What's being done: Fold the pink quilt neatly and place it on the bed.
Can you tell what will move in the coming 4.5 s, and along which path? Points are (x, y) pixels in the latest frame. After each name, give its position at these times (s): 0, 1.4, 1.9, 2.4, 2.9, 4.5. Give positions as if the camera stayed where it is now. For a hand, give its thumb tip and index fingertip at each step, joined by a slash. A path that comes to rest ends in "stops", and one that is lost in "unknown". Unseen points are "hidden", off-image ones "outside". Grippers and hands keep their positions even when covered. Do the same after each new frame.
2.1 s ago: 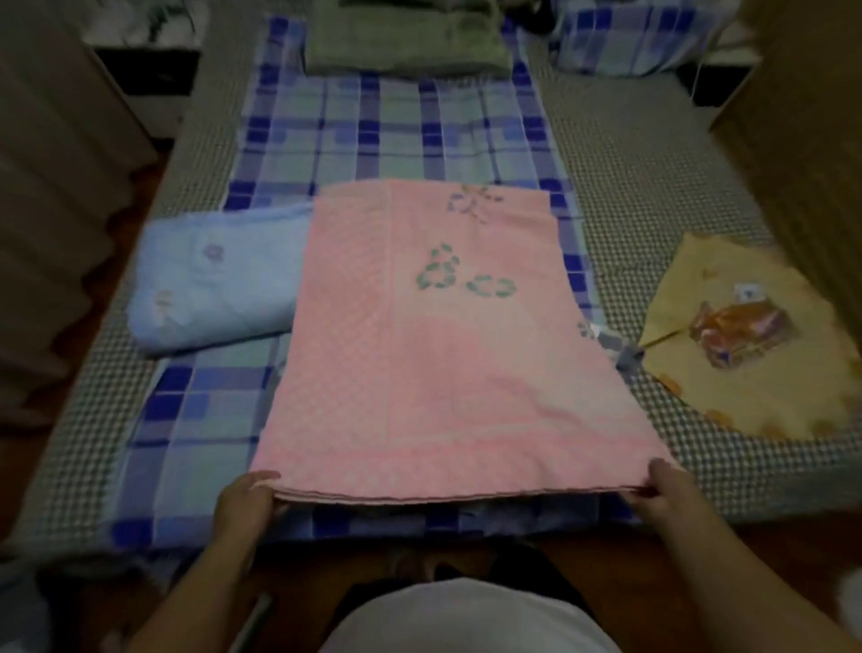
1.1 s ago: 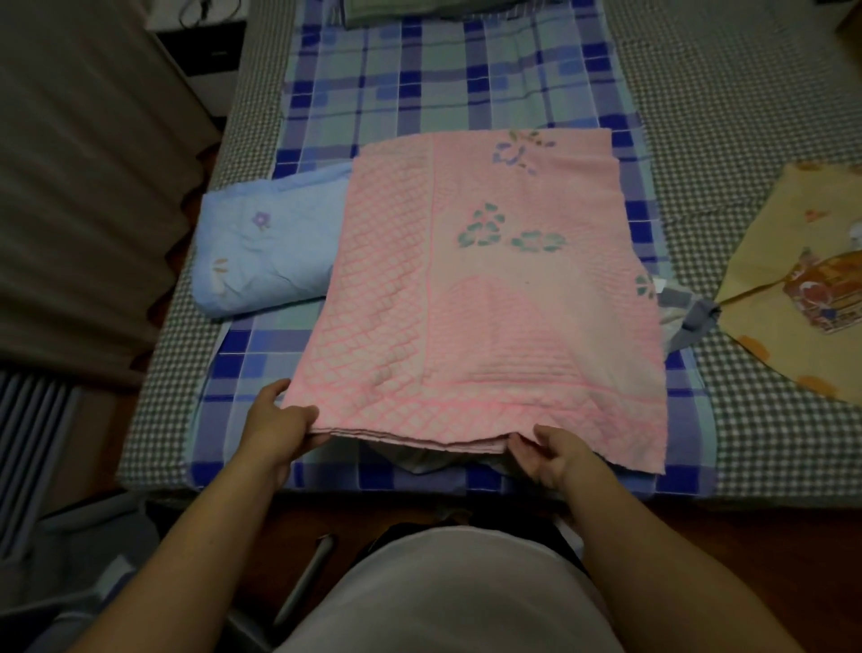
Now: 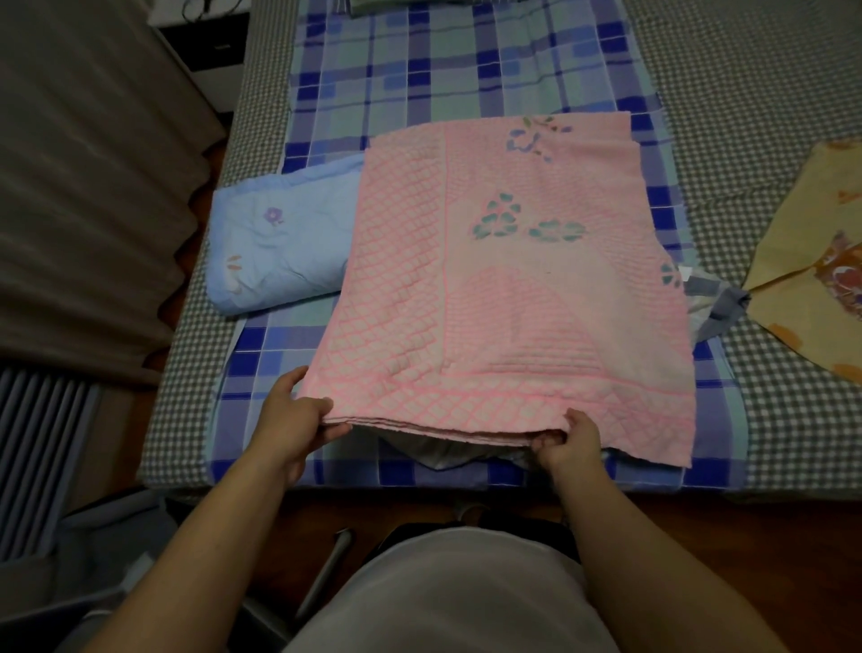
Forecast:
pink quilt: (509, 285) (504, 285) (507, 285) (507, 299) (532, 314) (573, 371)
left hand: (329, 406)/(314, 367) (316, 393)/(328, 396) (296, 386)/(297, 387) (309, 424)/(309, 419) (336, 456)/(341, 448) (381, 551)/(373, 522)
right hand: (555, 410)/(551, 408) (566, 410)/(559, 419) (617, 411)/(611, 421) (729, 401)/(742, 416) (788, 478)/(790, 473) (848, 510)/(841, 479)

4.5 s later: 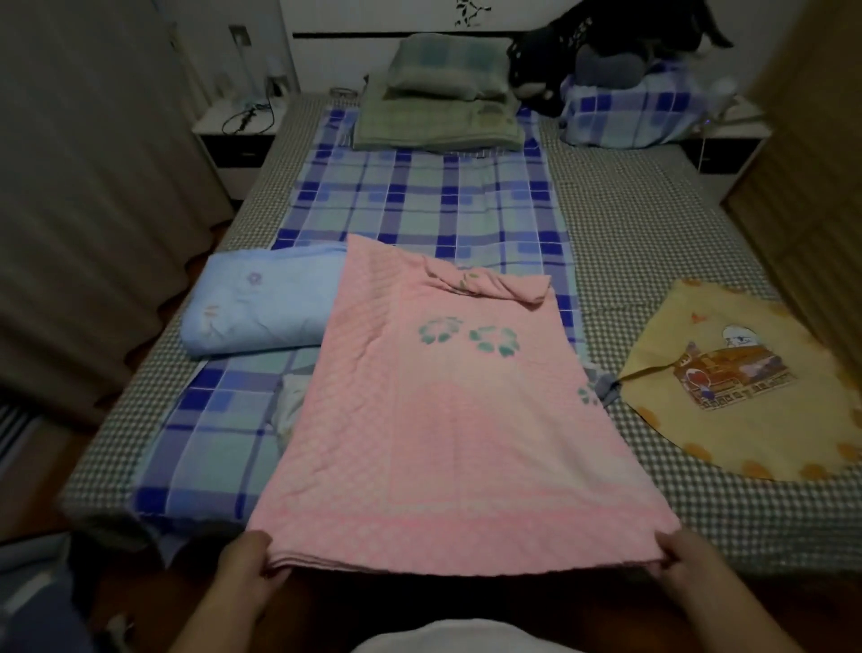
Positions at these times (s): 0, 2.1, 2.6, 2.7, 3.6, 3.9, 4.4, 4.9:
pink quilt: (458, 411) (454, 182) (435, 316) (434, 344) (445, 399) stops
left hand: (274, 550)/(275, 529) outside (276, 284)/(284, 277) (271, 370)/(279, 359) (295, 442)/(288, 447) (292, 442)/(276, 453) (296, 460)/(273, 454) (293, 459)/(273, 442)
right hand: (656, 539)/(656, 517) outside (587, 277)/(596, 280) (598, 375)/(602, 375) (593, 483)/(590, 483) (600, 486)/(607, 494) (577, 496)/(593, 493) (594, 524)/(593, 524)

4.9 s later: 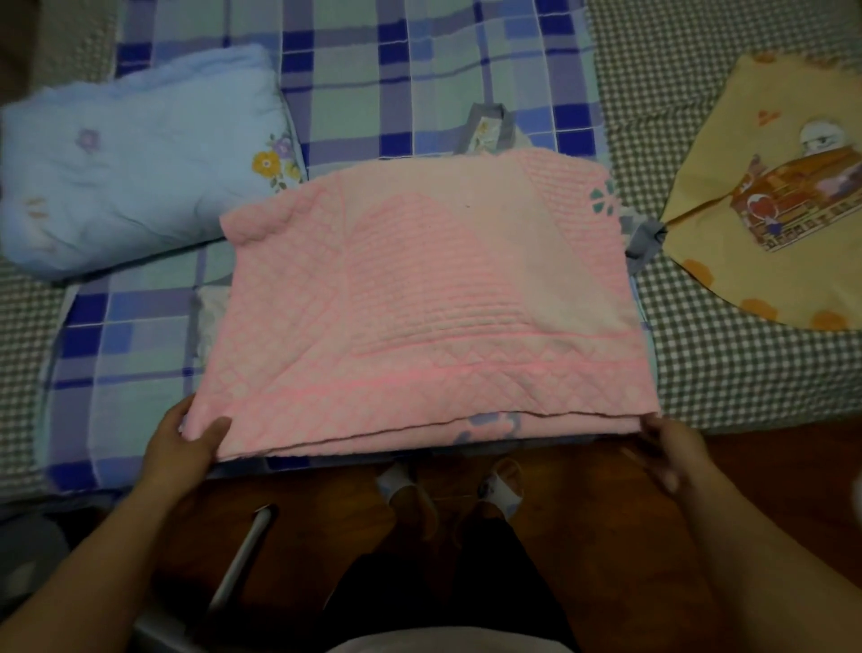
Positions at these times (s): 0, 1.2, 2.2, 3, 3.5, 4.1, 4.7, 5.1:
pink quilt: (431, 303) (435, 305) (422, 298) (396, 189) hidden (474, 316) (452, 312) (404, 332)
left hand: (229, 419)/(196, 399) (251, 412)/(257, 412) (241, 391)/(258, 390) (22, 154)/(20, 130) unknown
right hand: (637, 422)/(631, 418) (595, 390)/(597, 387) (657, 391)/(644, 389) outside/(829, 118) unknown

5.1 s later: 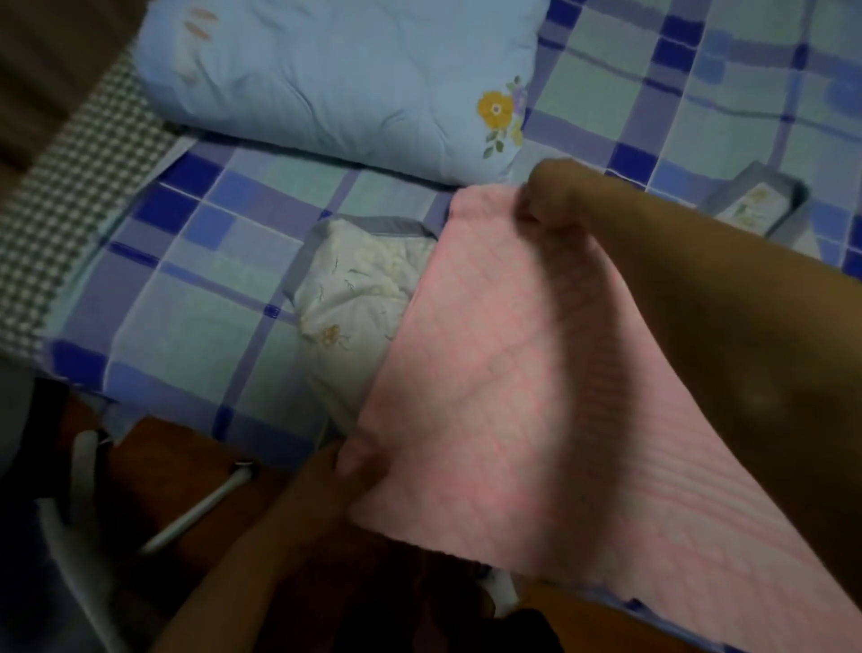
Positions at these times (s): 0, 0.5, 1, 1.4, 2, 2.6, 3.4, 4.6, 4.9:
pink quilt: (579, 417) (600, 397) (611, 396) (775, 330) (705, 414) (725, 412) (697, 400) outside hidden
left hand: (399, 454)/(390, 447) (381, 449)/(384, 436) (435, 458)/(450, 420) outside (811, 622)/(695, 532) (759, 626)/(720, 529) (740, 581)/(672, 533) unknown
right hand: (520, 206)/(538, 195) (665, 276)/(700, 249) (626, 379)/(665, 352) outside outside outside outside unknown

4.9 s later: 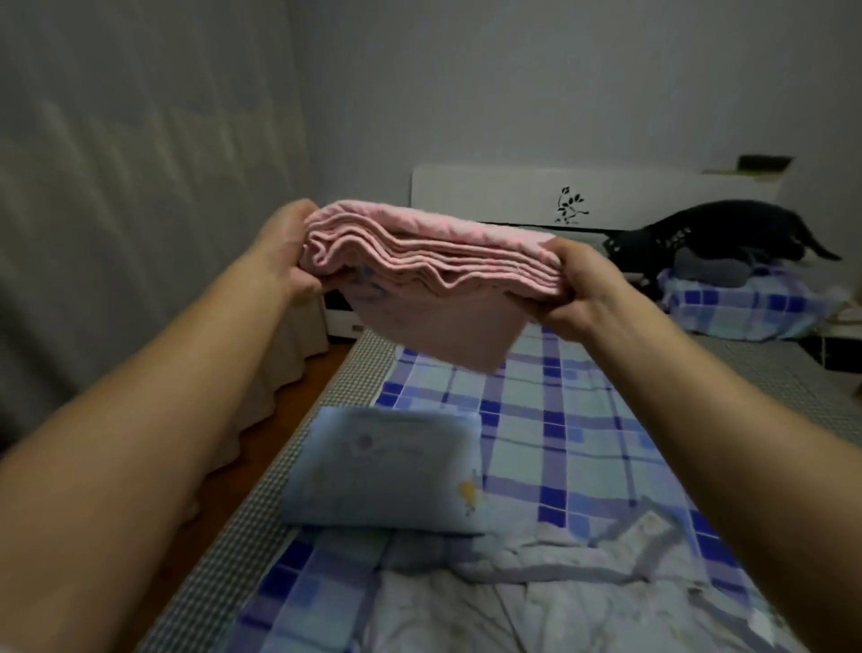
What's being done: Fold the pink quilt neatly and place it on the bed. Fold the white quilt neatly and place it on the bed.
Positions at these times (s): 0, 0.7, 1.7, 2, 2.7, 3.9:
pink quilt: (438, 276) (409, 470) stops
white quilt with gray trim: (552, 599) (546, 624) outside outside outside outside
left hand: (325, 221)/(351, 217) outside outside outside (844, 601)/(841, 578) outside
right hand: (529, 254)/(515, 252) (560, 637)/(559, 652) outside outside outside outside

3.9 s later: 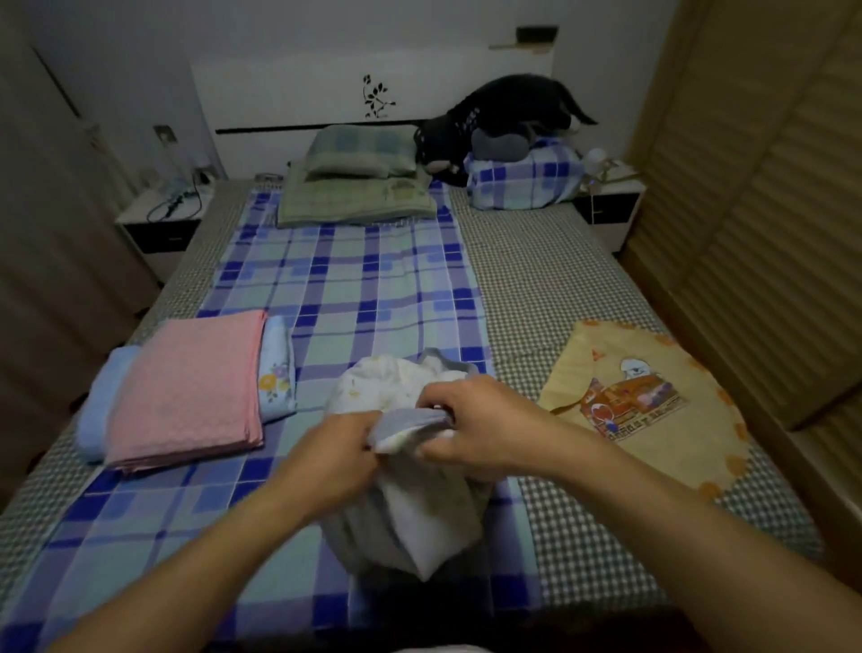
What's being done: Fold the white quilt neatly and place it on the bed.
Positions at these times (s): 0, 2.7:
white quilt with gray trim: (407, 464) outside
left hand: (394, 441)/(412, 423) outside

